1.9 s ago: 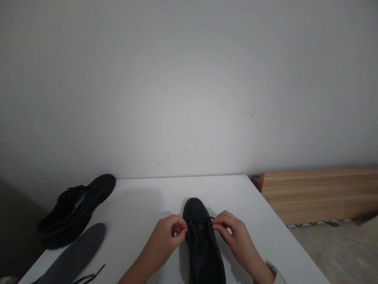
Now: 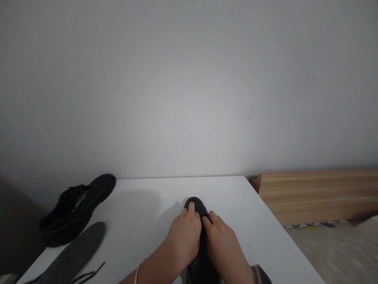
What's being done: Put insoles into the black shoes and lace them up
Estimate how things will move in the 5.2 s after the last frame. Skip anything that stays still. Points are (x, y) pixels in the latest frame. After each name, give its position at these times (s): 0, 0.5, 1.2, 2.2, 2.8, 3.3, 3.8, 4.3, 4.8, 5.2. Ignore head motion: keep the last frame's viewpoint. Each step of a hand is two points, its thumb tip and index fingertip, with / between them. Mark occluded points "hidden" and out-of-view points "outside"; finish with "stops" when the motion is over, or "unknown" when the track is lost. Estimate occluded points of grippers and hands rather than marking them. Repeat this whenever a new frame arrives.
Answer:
black leather shoe: (203, 243) (202, 245) (197, 252) (198, 247) stops
black shoelace: hidden hidden (195, 231) (194, 229) (195, 231) (197, 235) (199, 230) (192, 221) (192, 227) (194, 228)
left hand: (192, 232)/(197, 221) (190, 223)/(198, 219) (165, 194)/(163, 194) (194, 242)/(185, 269) (191, 242)/(184, 267) (198, 250)/(195, 279) (201, 237)/(204, 260) (175, 216)/(183, 228) (137, 199)/(140, 192) (154, 212)/(157, 212)
right hand: (214, 231)/(200, 225) (214, 229)/(203, 227) (249, 199)/(248, 203) (207, 256)/(224, 282) (208, 262)/outside (197, 237)/(202, 258) (191, 231)/(189, 230) (208, 212)/(205, 220) (264, 204)/(259, 204) (217, 234)/(217, 236)

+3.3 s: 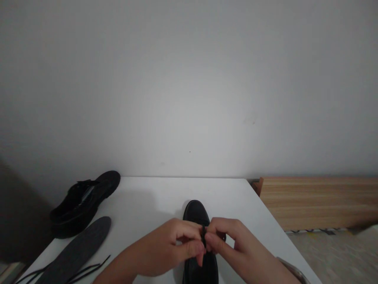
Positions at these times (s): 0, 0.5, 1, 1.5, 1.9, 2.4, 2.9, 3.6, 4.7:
black leather shoe: (199, 254) (199, 254) (199, 254) (199, 254) (199, 254) (199, 254) (199, 254) (202, 244) (199, 246)
black shoelace: (204, 231) (206, 226) (200, 218) (199, 224) (198, 226) (198, 228) (199, 228) (199, 226) (198, 232)
left hand: (206, 244)/(203, 271) (209, 231)/(212, 254) (185, 211)/(191, 223) (146, 195)/(148, 189) (161, 209)/(163, 209) (182, 233)/(185, 238) (185, 234)/(188, 238) (187, 240)/(196, 231) (185, 232)/(185, 239)
right hand: (205, 232)/(209, 253) (198, 227)/(195, 227) (215, 209)/(211, 217) (268, 205)/(263, 205) (221, 232)/(220, 235) (211, 234)/(210, 240) (215, 237)/(210, 237) (214, 249)/(199, 233) (215, 237)/(215, 243)

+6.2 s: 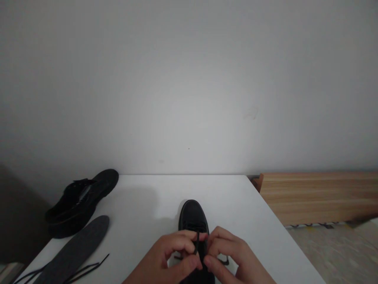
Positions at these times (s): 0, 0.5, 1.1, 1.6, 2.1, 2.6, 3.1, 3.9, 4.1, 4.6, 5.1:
black leather shoe: (198, 245) (198, 245) (198, 245) (198, 245) (198, 245) (195, 244) (195, 240) (196, 254) stops
black shoelace: (198, 240) (202, 245) (194, 231) (195, 234) (195, 233) (195, 232) (194, 228) (198, 233) (199, 236) (199, 236) (200, 232)
left hand: (199, 258)/(199, 272) (211, 266)/(205, 275) (162, 214)/(164, 204) (171, 235)/(176, 237) (177, 242)/(182, 248) (180, 243)/(187, 249) (188, 256)/(197, 250) (187, 228)/(192, 237) (183, 218)/(187, 228) (208, 227)/(206, 240) (205, 233)/(204, 248)
right hand: (205, 254)/(208, 272) (205, 239)/(197, 234) (230, 226)/(224, 231) (217, 240)/(215, 247) (213, 244)/(207, 247) (212, 251)/(199, 240) (210, 253)/(195, 238) (213, 235)/(208, 242) (215, 230)/(210, 239) (202, 233)/(199, 236) (204, 239)/(200, 234)

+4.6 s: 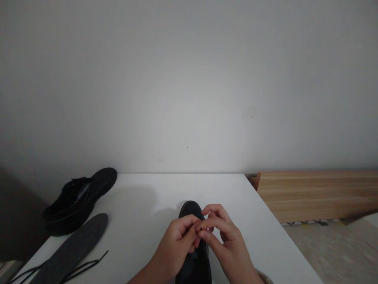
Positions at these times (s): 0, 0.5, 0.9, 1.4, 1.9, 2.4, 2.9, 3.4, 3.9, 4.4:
black shoelace: (198, 232) (199, 227) (200, 235) (198, 238) (197, 240) (205, 235) (202, 233) (202, 235) (202, 241) (200, 234)
left hand: (206, 223)/(204, 236) (204, 228)/(202, 244) (201, 232)/(203, 237) (200, 249)/(209, 245) (177, 243)/(183, 246) (202, 229)/(201, 224) (203, 239)/(201, 247) (194, 238)/(197, 245) (194, 244)/(195, 243) (188, 248)/(197, 254)
right hand: (200, 228)/(198, 232) (202, 234)/(198, 230) (212, 245)/(206, 248) (201, 233)/(194, 231) (218, 237)/(214, 241) (213, 237)/(209, 238) (205, 237)/(202, 229) (213, 231)/(209, 237) (218, 245)/(216, 253) (206, 243)/(201, 250)

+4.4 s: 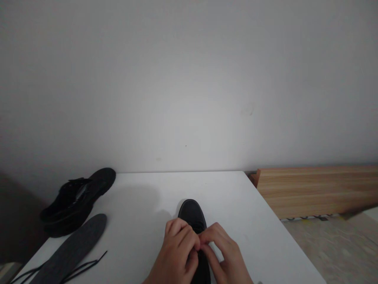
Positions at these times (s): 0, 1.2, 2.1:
left hand: (186, 248)/(195, 253) (184, 231)/(187, 236) (184, 240)/(187, 247)
right hand: (204, 242)/(199, 249) (198, 235)/(197, 238) (199, 238)/(200, 241)

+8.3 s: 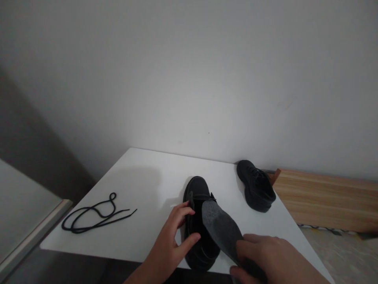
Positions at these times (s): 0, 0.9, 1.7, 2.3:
black leather shoe: (199, 223) (195, 216) (197, 214) (199, 220)
right hand: (238, 270)/(243, 282) (208, 216)/(202, 222) (199, 208)/(193, 214) (212, 223)/(198, 217)

